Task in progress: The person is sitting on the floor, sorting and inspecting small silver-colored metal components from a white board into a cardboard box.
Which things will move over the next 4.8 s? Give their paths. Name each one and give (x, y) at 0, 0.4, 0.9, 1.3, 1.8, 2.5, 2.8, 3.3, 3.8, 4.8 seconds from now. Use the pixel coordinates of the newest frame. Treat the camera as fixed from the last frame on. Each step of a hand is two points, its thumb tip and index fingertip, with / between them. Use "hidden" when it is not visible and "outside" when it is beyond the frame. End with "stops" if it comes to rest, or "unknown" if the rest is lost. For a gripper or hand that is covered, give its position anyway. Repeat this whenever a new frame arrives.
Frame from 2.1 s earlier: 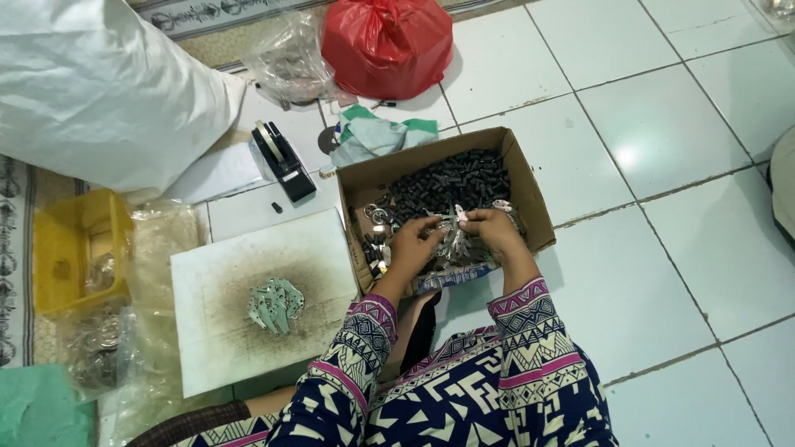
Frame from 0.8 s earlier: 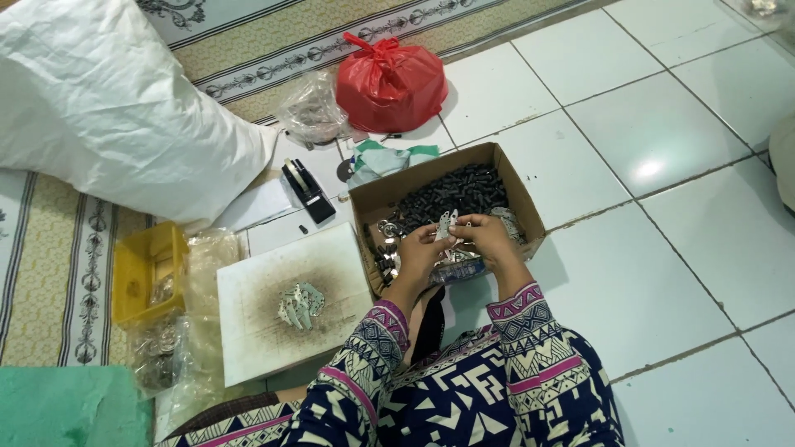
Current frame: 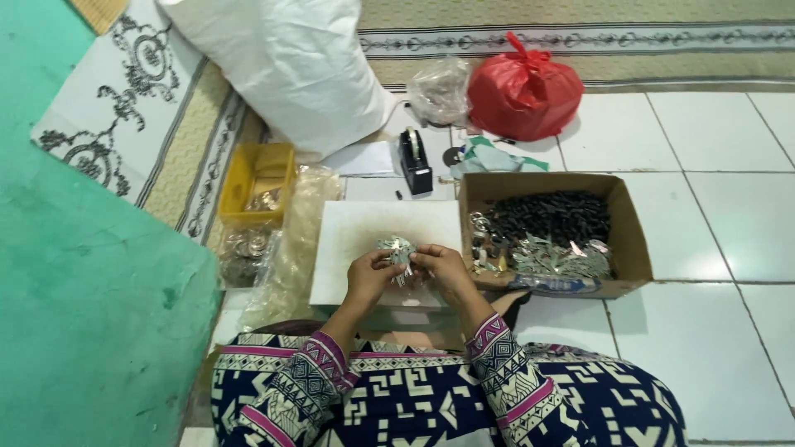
handful of silver metal pieces: (400, 258) (377, 255) hidden hidden hidden hidden hidden hidden hidden hidden
left hand: (405, 266)/(391, 254) (361, 249)/(361, 239) (364, 238)/(366, 227) (442, 220)/(451, 210) (519, 234)/(524, 230) (516, 254)/(514, 241) (512, 248)/(515, 241) (512, 253)/(513, 246) (511, 253)/(514, 248) (524, 230)/(519, 228)
right hand: (412, 258)/(414, 251) (386, 247)/(382, 232) (460, 226)/(457, 210) (566, 237)/(567, 227) (552, 238)/(548, 231) (536, 253)/(541, 239) (530, 262)/(541, 232) (538, 251)/(542, 243) (545, 249)/(545, 251) (539, 228)/(543, 222)

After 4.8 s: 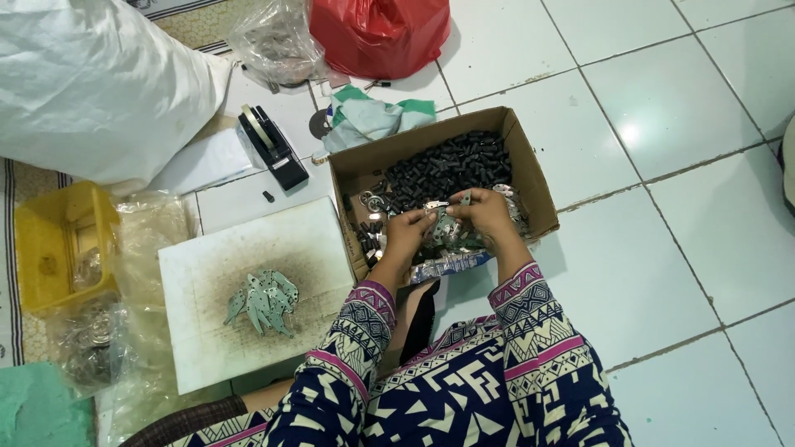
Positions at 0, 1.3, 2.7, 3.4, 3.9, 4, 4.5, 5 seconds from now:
handful of silver metal pieces: (446, 223) (273, 306) hidden hidden hidden hidden hidden hidden
left hand: (435, 217)/(431, 213) (269, 325)/(248, 303) (425, 231)/(429, 220) (424, 215)/(431, 198) (436, 224)/(431, 208) (436, 226)/(432, 203) (437, 227)/(432, 208) (435, 229)/(436, 212)
right hand: (449, 212)/(454, 201) (278, 321)/(291, 283) (464, 214)/(464, 206) (454, 217)/(456, 203) (449, 221)/(457, 204) (447, 225)/(450, 200) (447, 229)/(453, 213) (449, 225)/(449, 210)

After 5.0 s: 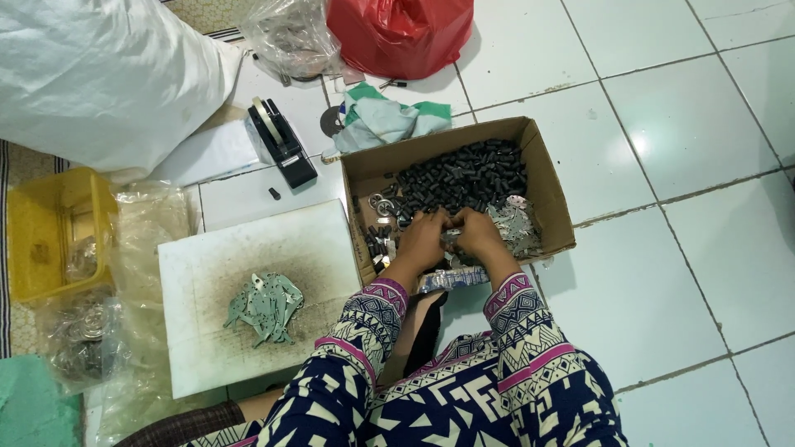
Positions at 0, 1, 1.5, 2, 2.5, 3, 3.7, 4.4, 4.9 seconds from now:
handful of silver metal pieces: (451, 240) (438, 239) (360, 298) (280, 328) (269, 320) (260, 326) hidden hidden hidden
left hand: (442, 246)/(444, 227) (431, 237)/(423, 222) (351, 304)/(341, 283) (261, 346)/(258, 320) (254, 330)/(247, 300) (220, 336)/(211, 308) (317, 303)/(319, 291) (438, 255)/(446, 231) (429, 258)/(438, 239)
right hand: (457, 241)/(457, 225) (449, 234)/(451, 223) (373, 295)/(378, 273) (302, 329)/(298, 306) (281, 317)/(281, 289) (283, 322)/(268, 299) (489, 237)/(490, 222) (468, 242)/(456, 225) (472, 262)/(471, 246)

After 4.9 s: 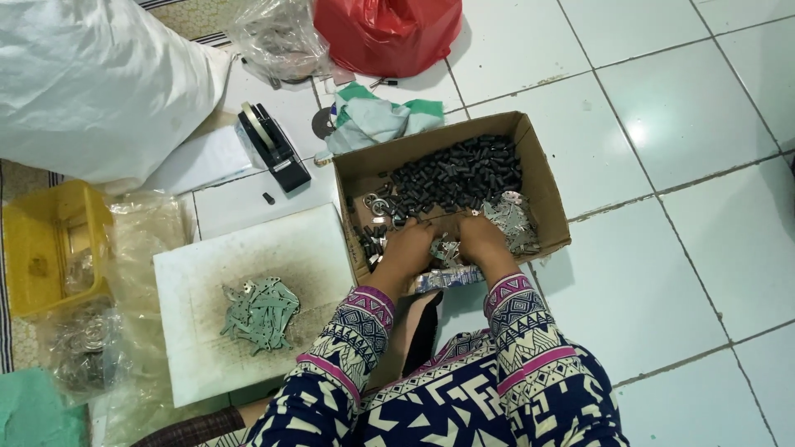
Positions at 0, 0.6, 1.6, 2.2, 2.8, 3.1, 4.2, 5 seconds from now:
handful of silver metal pieces: (446, 248) (444, 239) (449, 219) (452, 226) (452, 233) (413, 272) hidden hidden
left hand: (425, 253)/(433, 235) (434, 248)/(436, 230) (443, 218)/(440, 204) (438, 217)/(441, 210) (444, 225)/(443, 211) (400, 265)/(395, 251) (227, 321)/(227, 309) (437, 234)/(444, 225)
right hand: (468, 256)/(467, 241) (456, 240)/(453, 231) (453, 222)/(453, 206) (456, 212)/(452, 205) (457, 221)/(452, 207) (420, 266)/(418, 244) (399, 254)/(389, 240) (467, 259)/(471, 256)

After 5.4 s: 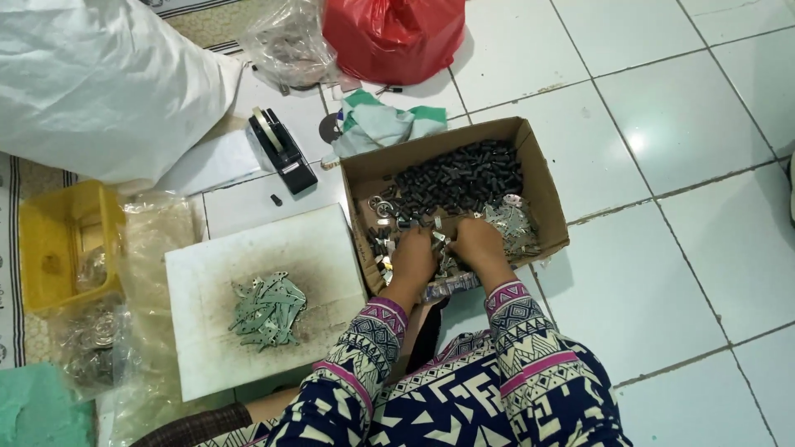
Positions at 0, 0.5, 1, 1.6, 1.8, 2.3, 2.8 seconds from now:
handful of silver metal pieces: (445, 253) (451, 257) (455, 259) (453, 256) (452, 247) (407, 261) (291, 323)
left hand: (435, 256)/(427, 239) (435, 249)/(426, 224) (440, 260)/(442, 242) (438, 254)/(444, 242) (443, 243)/(447, 241) (404, 257)/(396, 239) (276, 337)/(269, 312)
right hand: (457, 246)/(463, 242) (464, 230)/(458, 226) (472, 248)/(473, 243) (465, 254)/(461, 253) (465, 246)/(462, 244) (411, 253)/(413, 236) (300, 317)/(301, 300)

